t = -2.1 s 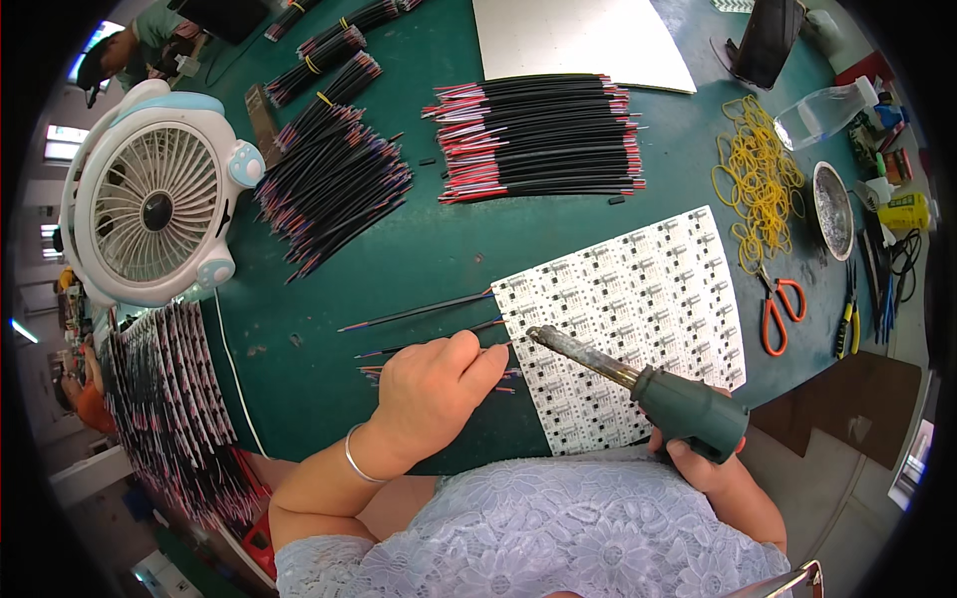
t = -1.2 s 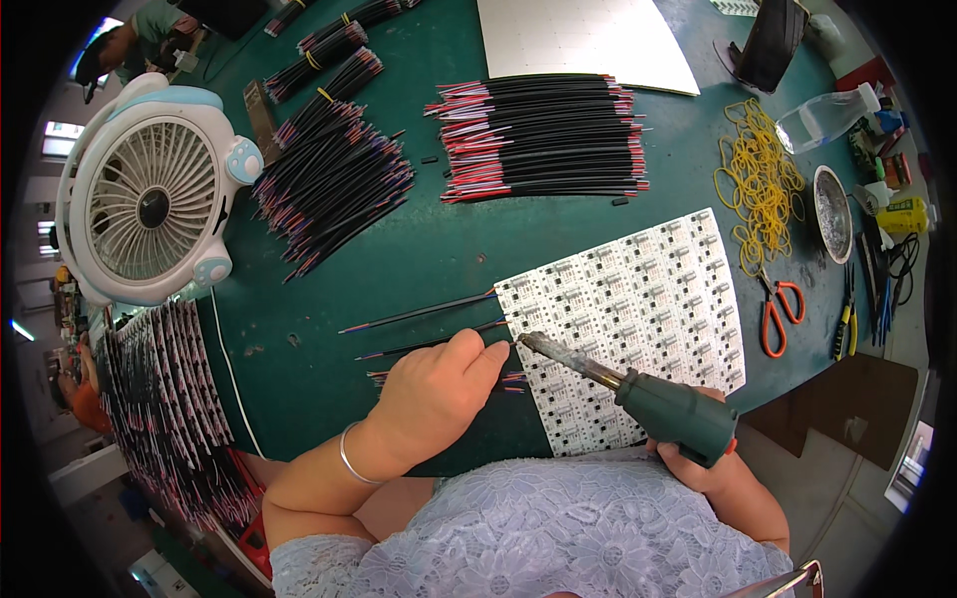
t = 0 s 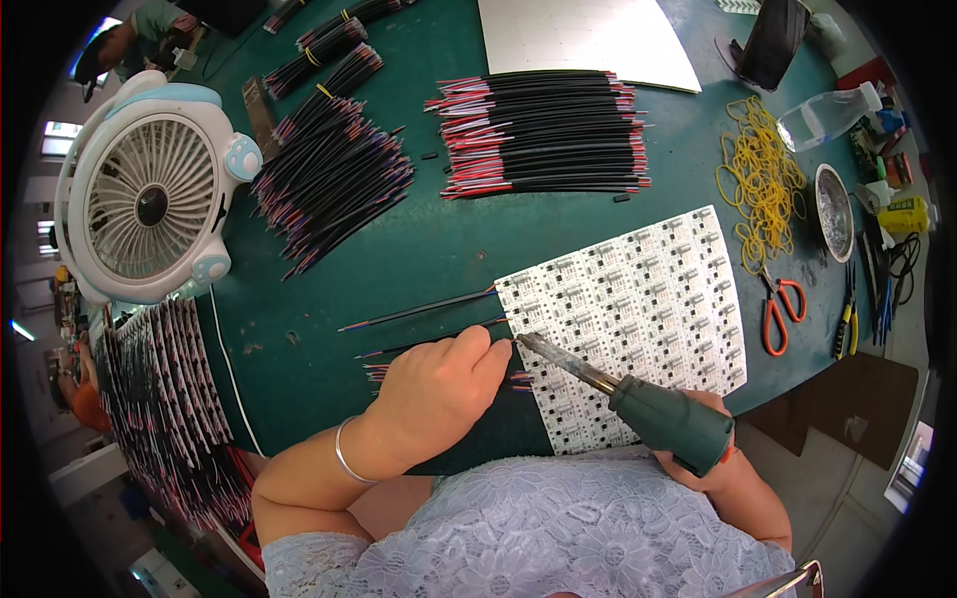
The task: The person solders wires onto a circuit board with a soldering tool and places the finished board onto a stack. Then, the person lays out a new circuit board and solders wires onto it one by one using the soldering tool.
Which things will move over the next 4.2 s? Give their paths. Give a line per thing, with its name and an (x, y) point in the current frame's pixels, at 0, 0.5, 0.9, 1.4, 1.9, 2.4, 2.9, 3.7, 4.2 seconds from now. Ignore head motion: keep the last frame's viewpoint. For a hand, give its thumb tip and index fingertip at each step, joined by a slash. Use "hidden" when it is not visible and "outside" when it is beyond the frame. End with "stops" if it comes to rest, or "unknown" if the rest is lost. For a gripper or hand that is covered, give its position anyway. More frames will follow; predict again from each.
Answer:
green soldering gun: (656, 414) (669, 414) (655, 421) (753, 392) (740, 426) (670, 455) (655, 447) (662, 452) (653, 454)
bunch of black wires with red and blue tips: (447, 377) (447, 375) (447, 376) (460, 418) (452, 391) (457, 397) stops
left hand: (479, 380)/(502, 348) (486, 376)/(500, 355) (488, 374)/(503, 354) (500, 392)/(507, 375) (482, 388)/(498, 382) (488, 388)/(510, 373) (485, 388)/(512, 371) (485, 387)/(512, 373) (500, 391)/(512, 378)
right hand: (649, 450)/(643, 422) (657, 448)/(651, 416) (645, 465)/(644, 429) (744, 440)/(722, 381) (716, 464)/(714, 407) (638, 481)/(653, 437) (636, 463)/(641, 443) (640, 471)/(646, 443) (633, 474)/(635, 458)

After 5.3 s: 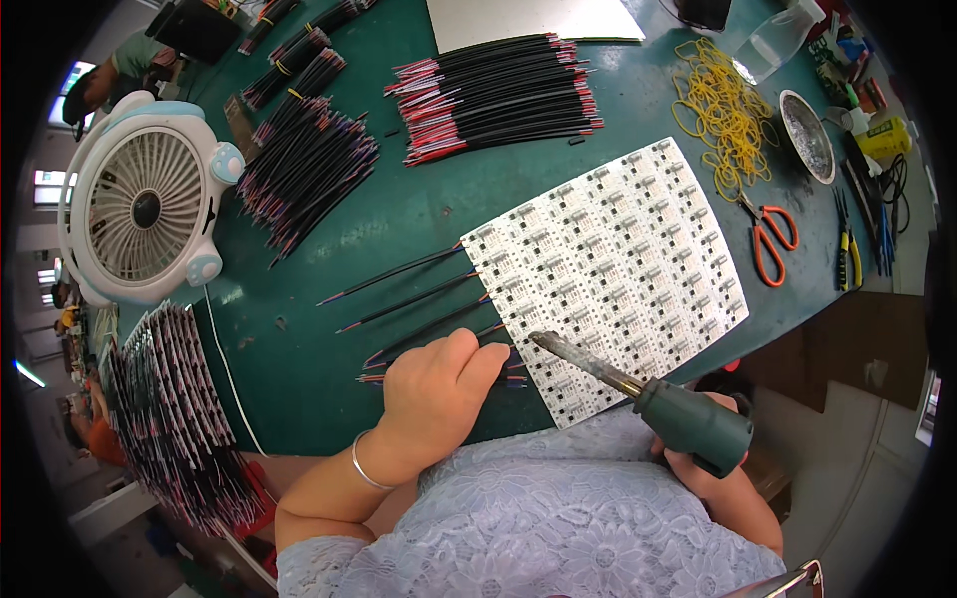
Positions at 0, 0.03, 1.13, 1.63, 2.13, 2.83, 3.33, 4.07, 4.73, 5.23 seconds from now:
green soldering gun: (680, 417) (680, 417) (657, 423) (659, 420) (675, 418) (664, 424) (702, 334) (667, 403) (707, 386) (694, 417)
bunch of black wires with red and blue tips: (441, 375) (441, 376) (449, 384) (447, 383) (449, 377) (451, 382) (444, 362) (443, 353) (443, 355) (452, 384)
left hand: (474, 375)/(494, 357) (475, 374)/(496, 357) (483, 376)/(499, 355) (492, 370)/(502, 355) (492, 372)/(505, 364) (489, 374)/(507, 367) (485, 352)/(497, 340) (485, 343)/(498, 329) (487, 343)/(504, 325) (487, 380)/(498, 364)
right hand: (661, 440)/(658, 418) (661, 439)/(658, 418) (651, 449)/(642, 423) (652, 439)/(642, 420) (659, 439)/(655, 416) (656, 447)/(650, 427) (699, 378)/(665, 327) (655, 422)/(651, 406) (677, 418)/(671, 394) (668, 446)/(666, 425)

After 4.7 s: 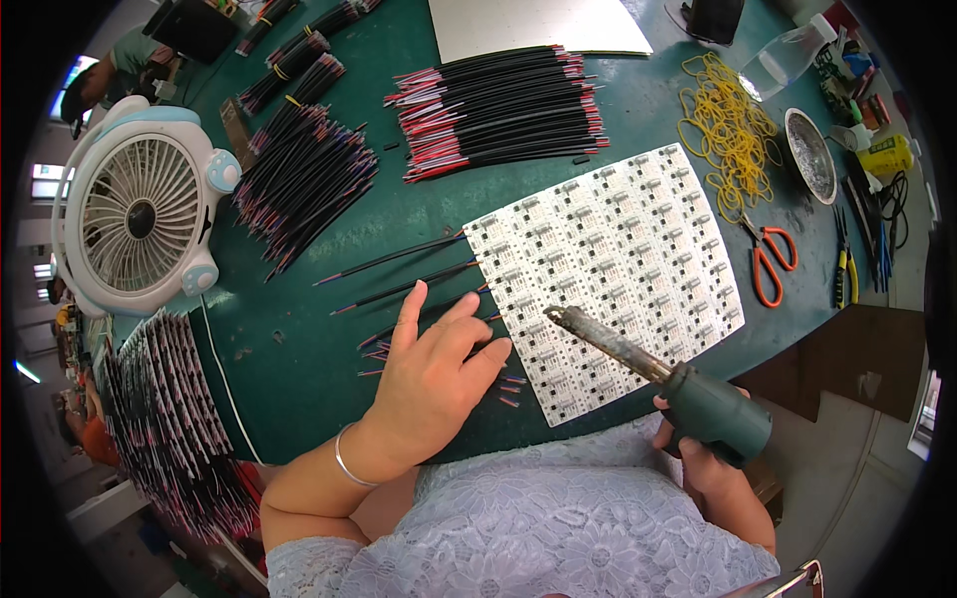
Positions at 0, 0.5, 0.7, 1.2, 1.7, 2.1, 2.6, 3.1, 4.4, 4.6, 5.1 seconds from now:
green soldering gun: (703, 405) (689, 434) (680, 436) (672, 435) (665, 437) (701, 428) (676, 438) (666, 434) (742, 431) (752, 430) (687, 445)
bunch of black wires with red and blue tips: (443, 372) (452, 401) (454, 397) (454, 396) (456, 400) (455, 397) (456, 392) (453, 392) (456, 404) (470, 409) (469, 420)
left hand: (486, 361)/(504, 344) (485, 396)/(497, 382) (488, 387)/(506, 375) (496, 384)/(507, 370) (494, 387)/(512, 369) (499, 385)/(513, 370) (495, 386)/(511, 372) (490, 385)/(510, 375) (501, 402)/(514, 391) (500, 404)/(520, 390) (507, 409)/(520, 393)
right hand: (672, 436)/(667, 413) (663, 463)/(661, 441) (662, 458)/(655, 444) (659, 456)/(650, 443) (653, 452)/(648, 436) (671, 462)/(674, 426) (661, 456)/(653, 442) (654, 454)/(650, 441) unknown

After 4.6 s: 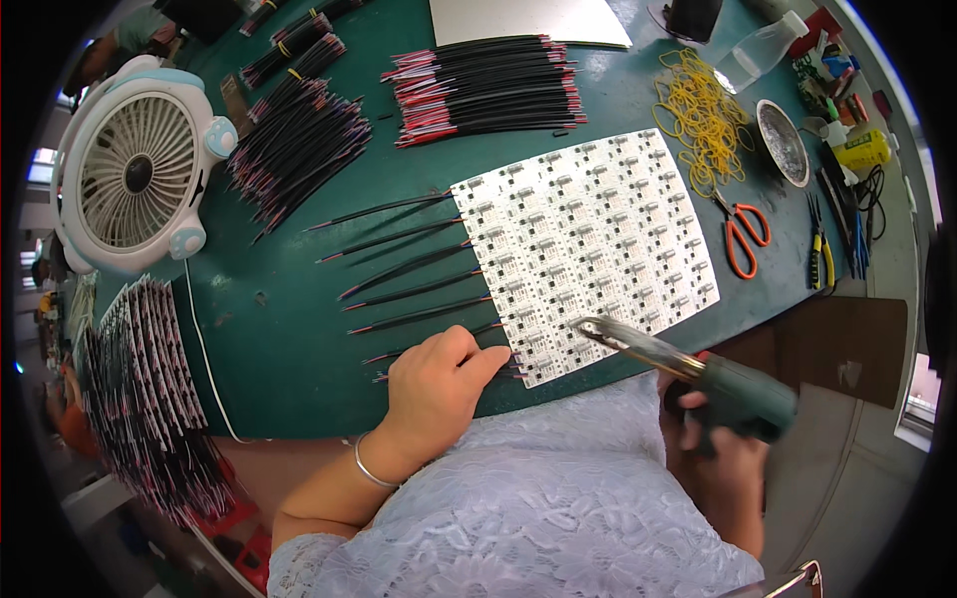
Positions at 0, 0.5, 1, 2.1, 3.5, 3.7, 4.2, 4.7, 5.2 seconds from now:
green soldering gun: (733, 396) (666, 410) (651, 415) (653, 418) (673, 432) (666, 433) (653, 434) (685, 426) (659, 433)
bunch of black wires with red and blue tips: (444, 374) (443, 385) (443, 385) (438, 381) (441, 388) stops
left hand: (474, 370)/(493, 354) (481, 375)/(493, 356) (481, 374)/(495, 353) (481, 372)/(492, 359) (477, 386)/(495, 373) (479, 390)/(498, 375) (484, 392)/(501, 376) (488, 387)/(504, 377) (489, 391)/(504, 385)
right hand: (716, 438)/(719, 379) (646, 430)/(641, 418) (644, 430)/(639, 420) (645, 437)/(638, 426) (655, 452)/(648, 439) (653, 452)/(646, 440) (644, 463)/(638, 438) (665, 452)/(660, 437) (648, 456)/(640, 444)

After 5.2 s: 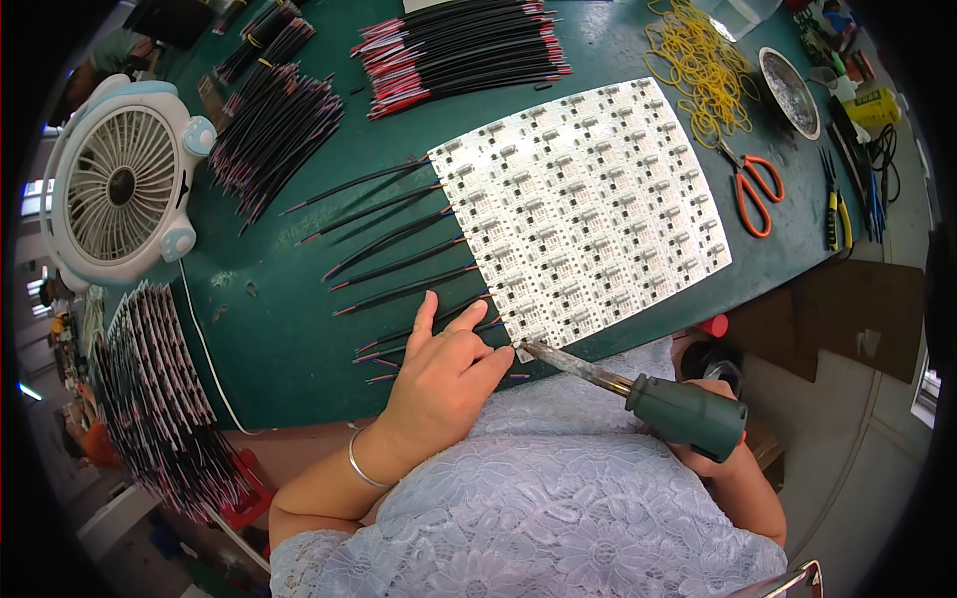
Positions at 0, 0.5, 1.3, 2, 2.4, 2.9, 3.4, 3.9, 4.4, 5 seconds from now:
green soldering gun: (673, 408) (670, 414) (668, 403) (674, 406) (670, 408) (758, 218) (744, 209) (749, 217) (747, 212) (753, 192)
bunch of black wires with red and white tips: hidden hidden hidden hidden hidden hidden hidden (461, 22) outside (286, 78)
left hand: (492, 366)/(507, 360) (493, 367)/(508, 357) (500, 366)/(507, 353) (497, 365)/(507, 353) (496, 366)/(506, 356) (494, 361)/(506, 350) (275, 149)/(264, 123) (480, 33)/(494, 12) outside (309, 55)/(319, 52)
right hand: (662, 433)/(653, 420) (659, 444)/(655, 414) (656, 438)/(651, 415) (663, 436)/(657, 419) (658, 440)/(655, 421) (755, 261)/(726, 228) (749, 250)/(723, 215) (752, 245)/(725, 219) (751, 242)/(722, 217) (755, 224)/(731, 200)

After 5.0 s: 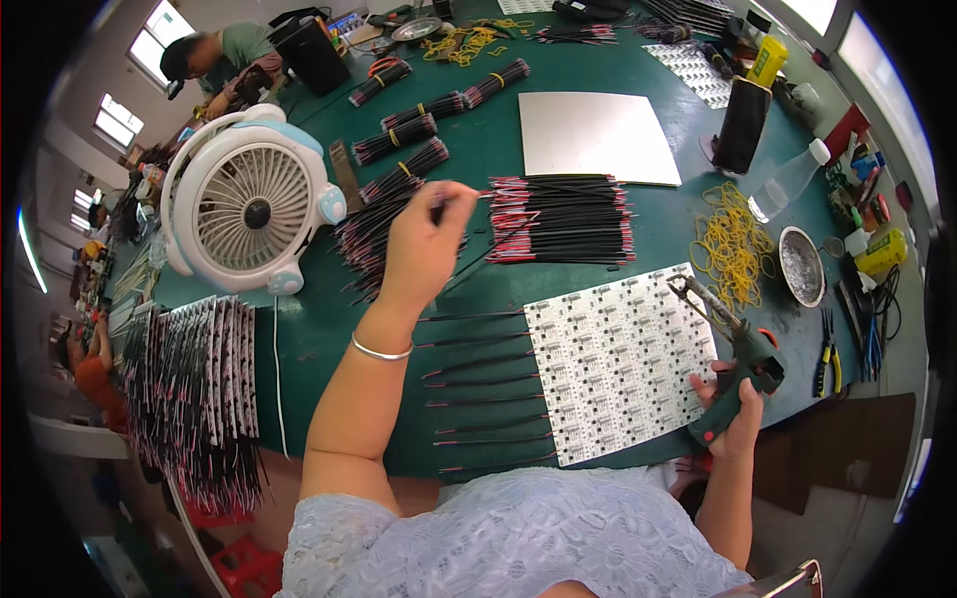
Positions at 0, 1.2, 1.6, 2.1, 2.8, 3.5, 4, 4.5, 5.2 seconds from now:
green soldering gun: (751, 354) (703, 329) (696, 355) (672, 398) (663, 395) (667, 399) (674, 398) (666, 402) (712, 383)
bunch of black wires with red and white tips: (441, 209) (477, 320) (487, 320) (488, 339) (488, 339) (487, 339) (488, 335) (487, 331) (484, 347)
left hand: (463, 200)/(468, 198) (520, 328)/(533, 311) (526, 329)/(532, 316) (526, 340)/(541, 321) unknown
right hand: (747, 379)/(733, 360) (708, 360)/(684, 335) (682, 390)/(667, 351) (651, 428)/(651, 393) (642, 424)/(649, 391) (646, 436)/(643, 409) (653, 423)/(656, 396) (654, 422)/(650, 401) (688, 412)/(673, 388)

